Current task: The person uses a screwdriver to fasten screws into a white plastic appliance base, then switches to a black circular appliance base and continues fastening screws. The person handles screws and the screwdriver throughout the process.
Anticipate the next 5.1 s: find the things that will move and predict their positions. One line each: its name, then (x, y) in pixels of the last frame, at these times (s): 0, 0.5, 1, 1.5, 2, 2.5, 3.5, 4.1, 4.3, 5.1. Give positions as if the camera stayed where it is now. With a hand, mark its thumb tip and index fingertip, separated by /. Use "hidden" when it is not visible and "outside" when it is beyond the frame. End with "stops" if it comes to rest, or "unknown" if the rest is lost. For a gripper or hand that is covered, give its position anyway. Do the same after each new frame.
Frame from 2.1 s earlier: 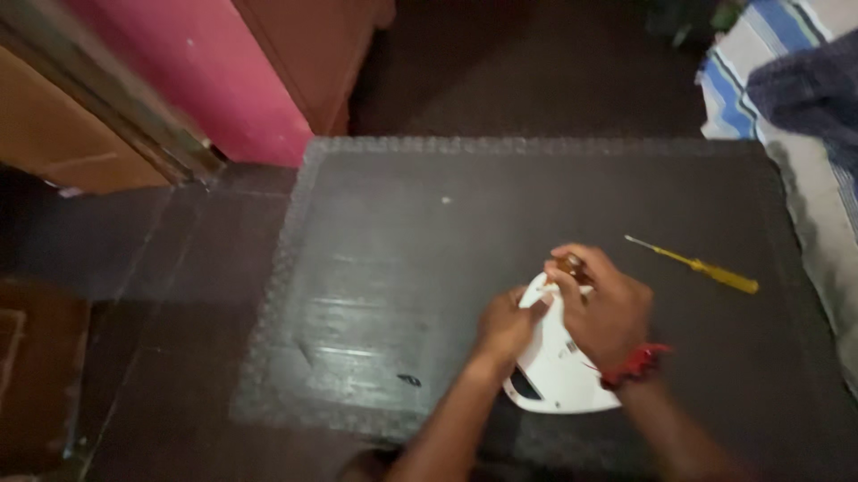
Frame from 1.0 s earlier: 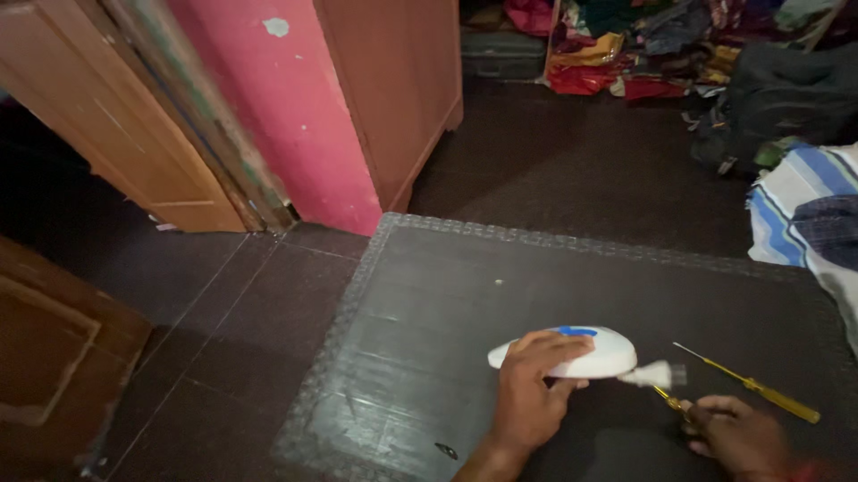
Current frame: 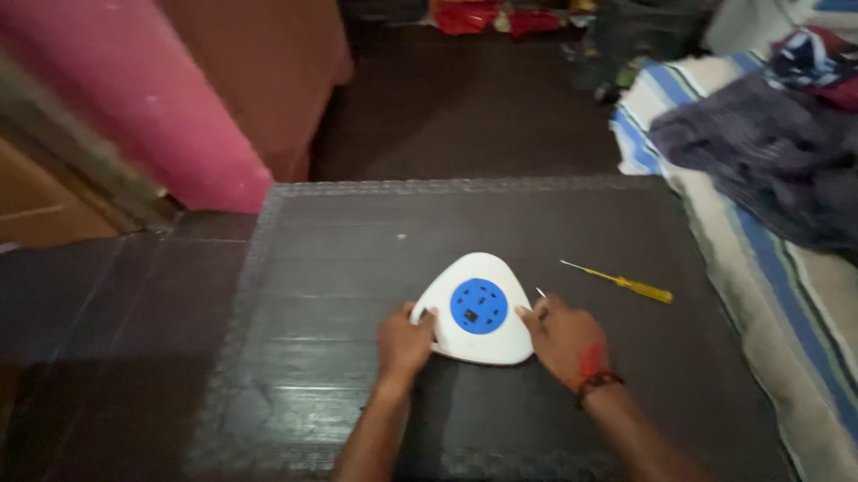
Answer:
white extension board with blue socket face: (477, 311) (488, 301) (578, 297) outside outside outside outside hidden hidden hidden
round peach and black extension reel: hidden hidden outside outside outside outside outside (542, 396) (542, 381) (512, 369)
short amber-handled screwdriver: (544, 299) (598, 340) stops
coiled black power cord: hidden hidden outside outside outside outside outside (546, 396) (544, 382) (518, 367)
left hand: (433, 312)/(423, 313) (433, 293)/(451, 297) (494, 301)/(522, 286) outside outside outside outside (507, 419)/(502, 390) (473, 399)/(470, 389) (447, 390)/(409, 367)
right hand: (520, 309)/(538, 318) (524, 316)/(540, 304) (649, 316)/(637, 313) outside outside outside outside (572, 426)/(572, 373) (559, 405)/(560, 370) (533, 371)/(546, 337)

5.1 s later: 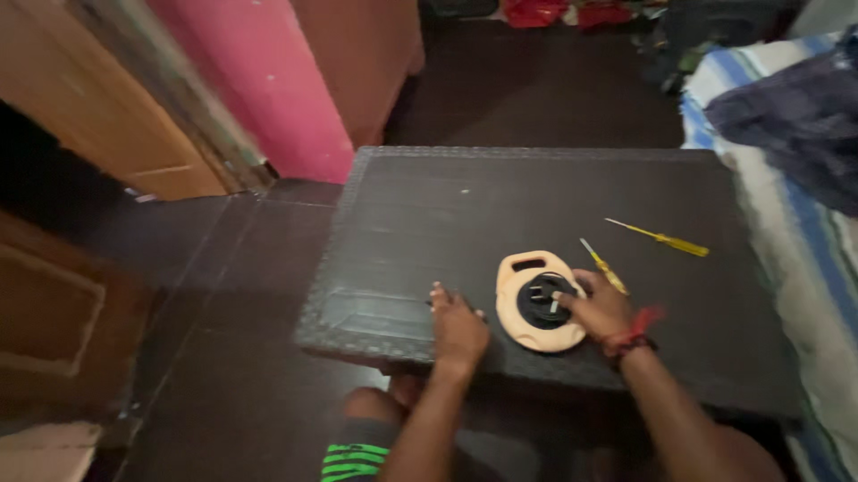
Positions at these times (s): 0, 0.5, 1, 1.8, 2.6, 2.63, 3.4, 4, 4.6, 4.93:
round peach and black extension reel: (540, 301) (548, 304) (545, 302) (543, 309) (537, 304) (541, 306) (559, 323) (574, 330) (572, 339) (568, 339)
short amber-handled screwdriver: (605, 269) (605, 269) (605, 269) (605, 269) (605, 269) (605, 269) (598, 278) (555, 264) (556, 236) (543, 232)
coiled black power cord: (546, 300) (553, 302) (555, 301) (683, 281) (661, 290) stops
left hand: (483, 309)/(453, 291) (431, 296)/(412, 278) (566, 334)/(550, 278) (606, 362)/(574, 273) (503, 267)/(496, 291) (500, 272)/(496, 295) (497, 270)/(498, 268) (522, 284)/(526, 276) (525, 281)/(536, 278) (524, 282)/(535, 275)
right hand: (557, 296)/(571, 275) (608, 301)/(622, 285) (599, 316)/(617, 288) (660, 285)/(680, 257) (547, 294)/(559, 263) (549, 294)/(558, 264) (602, 286)/(602, 271) (550, 272)/(552, 263) (558, 244)/(571, 210) (542, 242)/(551, 210)

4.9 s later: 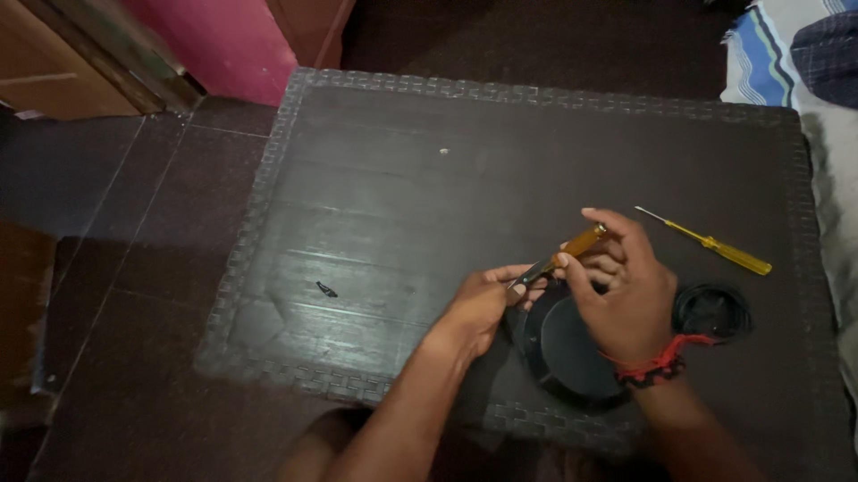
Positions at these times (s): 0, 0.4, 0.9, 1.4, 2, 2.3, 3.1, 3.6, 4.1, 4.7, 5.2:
short amber-handled screwdriver: (571, 250) (563, 254) (552, 265) (553, 263) (561, 261) (557, 262) (559, 261) (559, 267) (569, 257) (569, 260) (623, 252)
left hand: (525, 284)/(540, 273) (523, 284)/(538, 273) (523, 282)/(541, 272) (524, 285)/(539, 272) (524, 281)/(541, 270) (525, 278)/(534, 263) (526, 280)/(522, 265) (534, 290)/(526, 270) stops
right hand: (564, 255)/(586, 208) (557, 257)/(581, 212) (534, 259)/(548, 236) (561, 251)/(543, 216) (546, 253)/(540, 220) (557, 250)/(548, 220) (549, 249)/(550, 226) (564, 246)/(567, 215) (578, 249)/(572, 211) (563, 252)/(560, 213) (623, 233)/(626, 194)

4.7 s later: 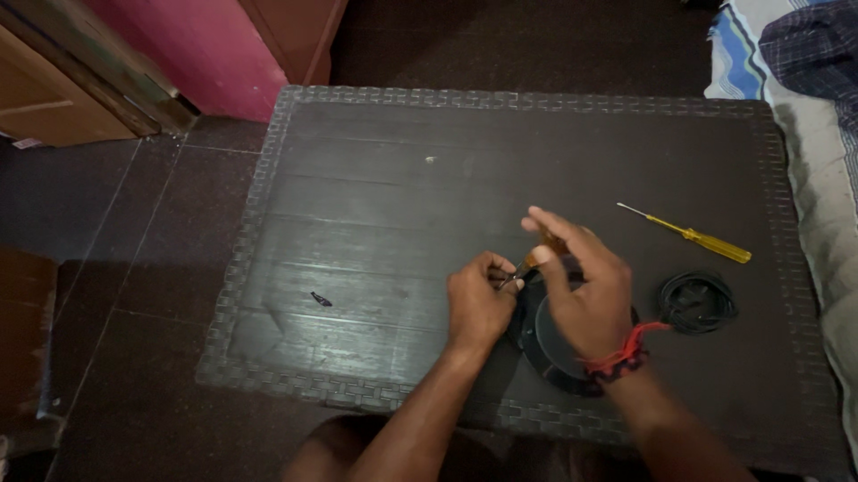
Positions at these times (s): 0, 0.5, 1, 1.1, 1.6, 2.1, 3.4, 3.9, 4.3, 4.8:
round peach and black extension reel: (568, 333) (568, 330) (558, 333) (559, 333) (563, 331) (571, 325) (545, 350) (521, 324) (513, 316) (514, 318)
short amber-handled screwdriver: (539, 254) (591, 244) (554, 266) (554, 267) (583, 275) (658, 244) (618, 250) (616, 244) (621, 248) (627, 250)
small silver screw: hidden hidden hidden (516, 259) (542, 248) hidden hidden hidden hidden hidden
left hand: (519, 280)/(511, 271) (517, 276)/(513, 269) (498, 259)/(497, 262) (512, 254)/(504, 257) (534, 247)/(531, 249) (514, 276)/(521, 241) (542, 321)/(519, 278) (513, 298)/(505, 272) (501, 291)/(488, 268) (501, 292)/(492, 267)
right hand: (540, 249)/(534, 211) (597, 227)/(596, 189) (518, 263)/(530, 232) (517, 263)/(524, 247) (551, 246)/(539, 253) (620, 238)/(621, 236) (659, 201)/(622, 230) (660, 199)/(621, 226) (666, 201)/(625, 229) (669, 201)/(626, 228)

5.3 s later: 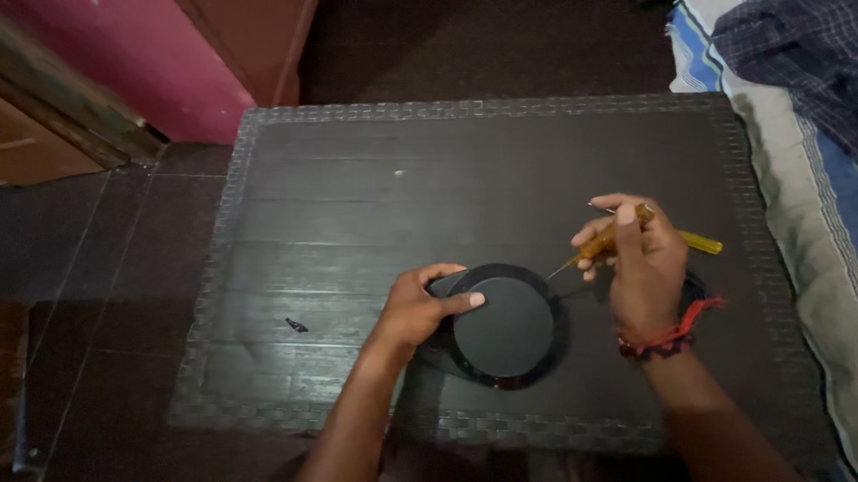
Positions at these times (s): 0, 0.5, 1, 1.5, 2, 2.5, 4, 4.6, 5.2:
round peach and black extension reel: (497, 327) (500, 330) (497, 324) (485, 312) (467, 307) (468, 305) (467, 293) stops
short amber-handled screwdriver: (599, 242) (519, 256) (505, 259) (519, 272) (540, 269) (455, 313) (438, 333) (443, 335) (444, 328)
left hand: (482, 302)/(471, 277) (483, 307)/(476, 280) (486, 303)/(468, 272) (469, 293)/(456, 267) (449, 286)/(432, 263) (449, 282)/(432, 261) (440, 277)/(423, 257) stops
right hand: (625, 205)/(597, 205) (511, 260)/(523, 209) (500, 258)/(508, 212) (522, 260)/(527, 221) (539, 259)/(540, 217) (451, 319)/(439, 282) (434, 342)/(419, 303) (462, 349)/(428, 327) (446, 333)/(440, 307)

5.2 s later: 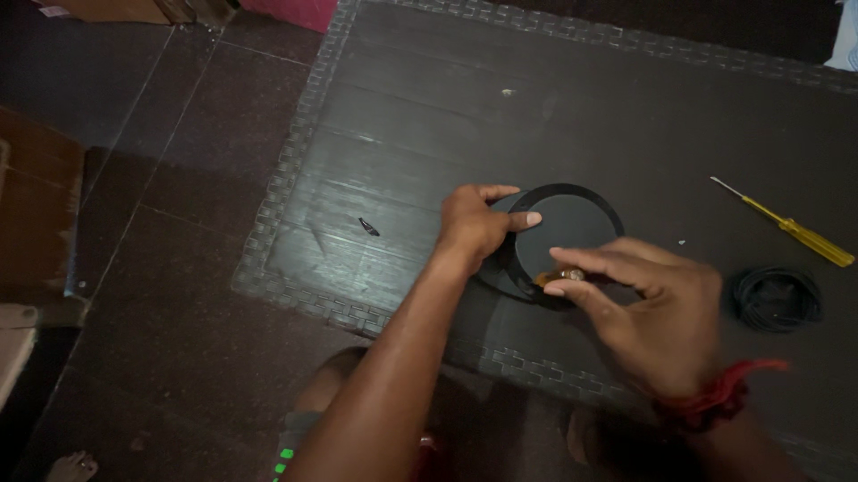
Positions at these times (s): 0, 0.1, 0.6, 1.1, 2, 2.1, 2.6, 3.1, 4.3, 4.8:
round peach and black extension reel: (558, 242) (558, 242) (556, 245) (559, 243) (563, 240) (561, 239) (554, 239) (562, 238) (573, 232) (573, 234)
short amber-handled screwdriver: (556, 277) (551, 280) (578, 257) (564, 259) (553, 258) (552, 257) (547, 269) (550, 265) (567, 262) (567, 266)
left hand: (537, 219)/(518, 192) (537, 219)/(519, 195) (538, 217)/(517, 193) (543, 216)/(521, 190) (525, 247)/(508, 188) (525, 247)/(507, 188) (522, 247)/(507, 189) (524, 245)/(508, 186) (535, 239)/(521, 180) (534, 243)/(521, 183)
right hand: (557, 282)/(557, 253) (558, 282)/(545, 261) (564, 264)/(549, 219) (548, 268)/(553, 231) (538, 266)/(541, 223) (537, 265)/(539, 224) (537, 268)/(534, 236) (567, 264)/(540, 235) (550, 267)/(546, 238) (557, 265)/(544, 240)

